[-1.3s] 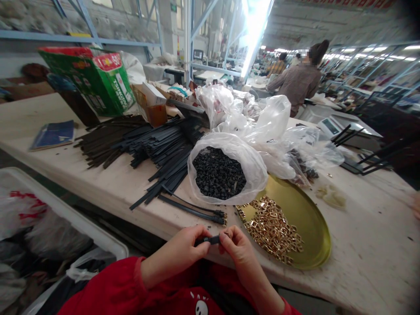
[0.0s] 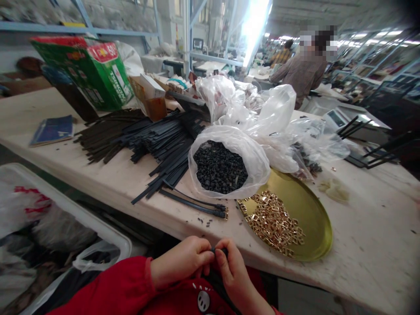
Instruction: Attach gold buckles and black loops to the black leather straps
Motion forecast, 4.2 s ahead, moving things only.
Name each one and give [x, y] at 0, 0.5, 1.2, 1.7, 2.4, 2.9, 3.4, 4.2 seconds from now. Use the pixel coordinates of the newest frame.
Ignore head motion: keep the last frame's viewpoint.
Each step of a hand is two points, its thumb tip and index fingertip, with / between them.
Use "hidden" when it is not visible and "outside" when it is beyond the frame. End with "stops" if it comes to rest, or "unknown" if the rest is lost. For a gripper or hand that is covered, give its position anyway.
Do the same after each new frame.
black leather strap with gold buckle: [213, 250] [187, 224] [196, 207] [190, 202] stops
black leather strap: hidden hidden [168, 165] [189, 191] [202, 197] [195, 227] [200, 222] [219, 240]
small black loop: hidden hidden hidden hidden hidden [233, 173] [228, 207] [223, 240]
left hand: [216, 256]/[210, 269] [215, 226]/[208, 235] [174, 166]/[174, 165] [207, 215]/[207, 214] [205, 199]/[207, 204] [211, 209]/[215, 204] [218, 213]/[222, 217] [215, 240]/[211, 250]
right hand: [219, 251]/[215, 256] [221, 226]/[214, 225] [216, 210]/[216, 200] [211, 222]/[209, 233] [236, 178]/[234, 179] [236, 175]/[232, 173] [232, 207]/[225, 203] [227, 230]/[218, 239]

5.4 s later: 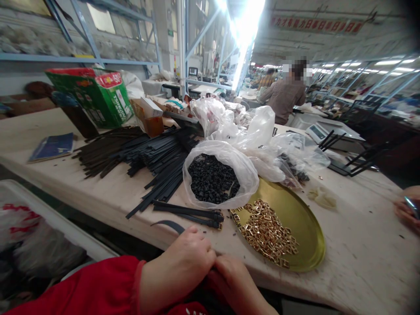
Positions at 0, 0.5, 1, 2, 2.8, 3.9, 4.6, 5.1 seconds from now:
black leather strap: [178, 229] [219, 235] [181, 258] [206, 239] [214, 236] [208, 241] [212, 247] [213, 246]
gold buckle: hidden hidden hidden [239, 208] [233, 225] [219, 234] [215, 244] [215, 244]
left hand: [210, 260]/[211, 265] [212, 246]/[216, 251] unknown
right hand: [210, 269]/[207, 272] [212, 242]/[211, 236] [214, 226]/[214, 224] [241, 208]/[240, 207] [236, 224]/[234, 221] [218, 238]/[213, 232] [220, 240]/[218, 249] [220, 240]/[219, 247]

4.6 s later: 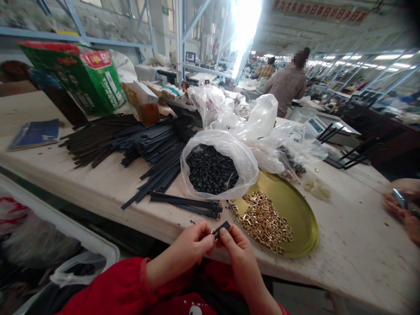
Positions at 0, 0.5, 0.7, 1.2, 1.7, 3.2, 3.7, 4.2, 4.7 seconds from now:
black leather strap: [211, 236] [212, 235] [206, 239] [202, 247] [197, 257] [191, 275] [201, 284] [192, 293] [205, 296]
small black loop: hidden hidden hidden hidden hidden [203, 271] [199, 283] [202, 290] [202, 296]
gold buckle: [215, 234] [215, 233] [214, 232] [213, 241] [233, 242] hidden [216, 296] hidden hidden
left hand: [217, 237]/[212, 243] [216, 237]/[212, 243] [212, 245]/[215, 248] [207, 253]/[211, 260] [199, 262]/[201, 268] [198, 280]/[202, 268] [198, 285]/[194, 302] [204, 300]/[200, 303] [210, 309]/outside
right hand: [221, 229]/[218, 238] [220, 229]/[218, 236] [215, 236]/[214, 230] [215, 243]/[216, 237] [235, 245]/[236, 237] [205, 268]/[209, 279] [201, 287]/[200, 295] [208, 290]/[209, 301] [210, 301]/[206, 304]

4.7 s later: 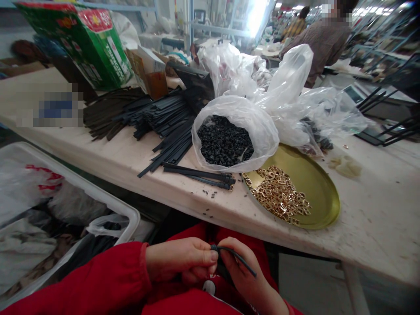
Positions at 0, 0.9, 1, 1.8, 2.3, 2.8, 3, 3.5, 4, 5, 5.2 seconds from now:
black leather strap: [218, 249] [213, 244] [214, 243] [217, 218] [218, 215] [225, 214] [223, 217] [218, 224] stops
gold buckle: hidden hidden [231, 252] [235, 226] [237, 211] [237, 207] [239, 209] [228, 218] [221, 218] [225, 218] [225, 218]
left hand: [223, 257]/[212, 275] [215, 250]/[209, 262] [215, 248]/[208, 263] [217, 210]/[211, 219] [219, 217]/[218, 222] [226, 214]/[221, 220] [228, 217]/[223, 224] [227, 228]/[230, 222] [226, 224]/[219, 226] [231, 225]/[219, 227] [230, 224]/[222, 228]

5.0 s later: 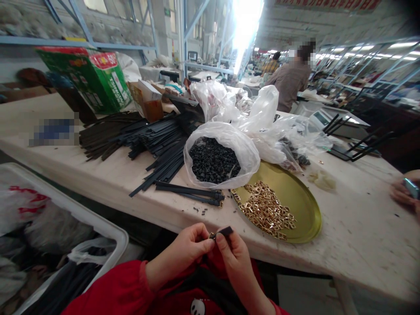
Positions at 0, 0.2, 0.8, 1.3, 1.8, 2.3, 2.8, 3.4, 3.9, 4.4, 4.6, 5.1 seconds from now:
black leather strap: [205, 239] [205, 239] [201, 227] [204, 200] [196, 195] [210, 238] [217, 232] [212, 200] [205, 204] [211, 213] [211, 212] [207, 213]
gold buckle: [213, 235] [212, 235] [209, 224] hidden hidden hidden hidden hidden hidden hidden hidden [219, 212]
small black loop: hidden hidden hidden [222, 171] [221, 180] [229, 233] [233, 230] [224, 197] [217, 199] [222, 210] [221, 210] [217, 214]
left hand: [218, 242]/[208, 244] [217, 240]/[210, 246] [211, 228]/[205, 232] [204, 201]/[206, 206] [204, 193]/[202, 199] [214, 240]/[210, 244] [220, 235]/[216, 240] [214, 200]/[215, 208] [208, 202]/[211, 208] [214, 213]/[216, 221] [216, 212]/[218, 218] [211, 214]/[210, 212]
right hand: [218, 235]/[217, 241] [216, 233]/[215, 240] [213, 225]/[212, 232] [225, 174]/[221, 173] [220, 179]/[219, 181] [233, 226]/[220, 226] [237, 222]/[225, 215] [228, 190]/[222, 189] [220, 194]/[220, 200] [225, 207]/[224, 211] [224, 208]/[224, 206] [227, 207]/[219, 210]

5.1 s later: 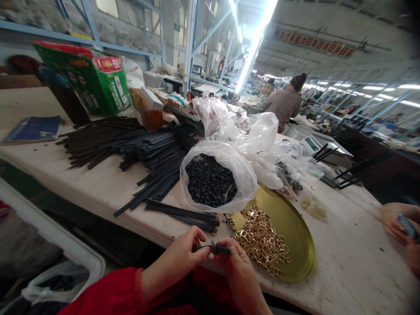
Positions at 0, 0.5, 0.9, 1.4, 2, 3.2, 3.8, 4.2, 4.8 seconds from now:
black leather strap: [202, 248] [197, 263] [202, 267] [201, 272] [203, 284] [185, 212] [174, 211] [183, 214] [183, 214]
gold buckle: [216, 247] [215, 268] [216, 262] [216, 271] hidden hidden hidden [215, 228] [215, 228]
small black loop: [214, 249] [208, 265] [209, 267] [210, 273] [210, 286] hidden hidden [211, 226] [211, 226]
black leather strap: hidden hidden hidden hidden hidden [148, 190] [180, 209] [171, 243] [185, 234]
left hand: [207, 249]/[206, 245] [208, 267]/[207, 266] [210, 272]/[209, 268] [211, 280]/[211, 277] [211, 292]/[210, 291] [172, 188]/[171, 189] [186, 226]/[184, 226] [194, 255]/[193, 259] [197, 221]/[200, 221]
right hand: [226, 243]/[216, 245] [214, 266]/[219, 272] [212, 260]/[216, 257] [212, 270]/[216, 274] [212, 286]/[213, 287] [209, 231]/[210, 218] [202, 228]/[198, 223] [207, 241]/[209, 252] [219, 199]/[219, 199]

